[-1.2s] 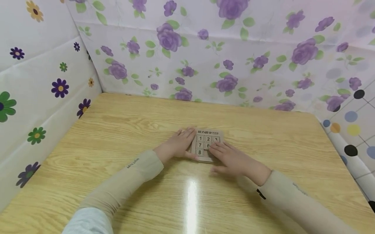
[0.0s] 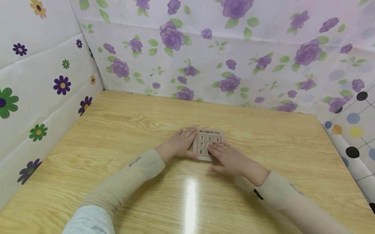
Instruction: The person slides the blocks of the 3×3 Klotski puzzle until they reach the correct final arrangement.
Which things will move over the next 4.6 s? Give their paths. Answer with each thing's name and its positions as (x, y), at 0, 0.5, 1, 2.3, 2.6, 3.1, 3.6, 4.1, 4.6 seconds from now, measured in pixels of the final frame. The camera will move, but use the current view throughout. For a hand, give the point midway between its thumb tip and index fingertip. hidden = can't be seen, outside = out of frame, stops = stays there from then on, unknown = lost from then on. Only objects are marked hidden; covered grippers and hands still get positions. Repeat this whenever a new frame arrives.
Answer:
wooden tile numbered 6: (209, 153) (209, 153) (210, 153) hidden hidden hidden hidden (218, 153) (218, 153)
wooden tile numbered 4: (210, 146) (210, 145) (210, 145) (210, 145) (210, 145) (210, 145) (202, 145) stops
wooden tile numbered 8: (201, 151) (201, 151) (201, 151) (209, 153) hidden hidden hidden (210, 152) (210, 152)
right hand: (206, 156) (212, 158) (205, 164) (206, 160) (200, 155) (203, 159) (200, 156) (213, 152) (215, 155)

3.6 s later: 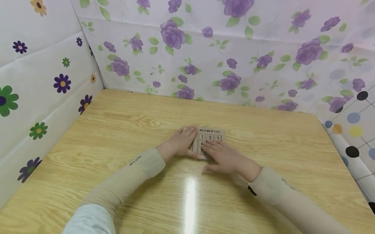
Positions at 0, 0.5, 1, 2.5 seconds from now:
wooden tile numbered 5: (218, 145) (218, 145) (218, 145) (211, 144)
right hand: (200, 155) (213, 151) (216, 154) (214, 155)

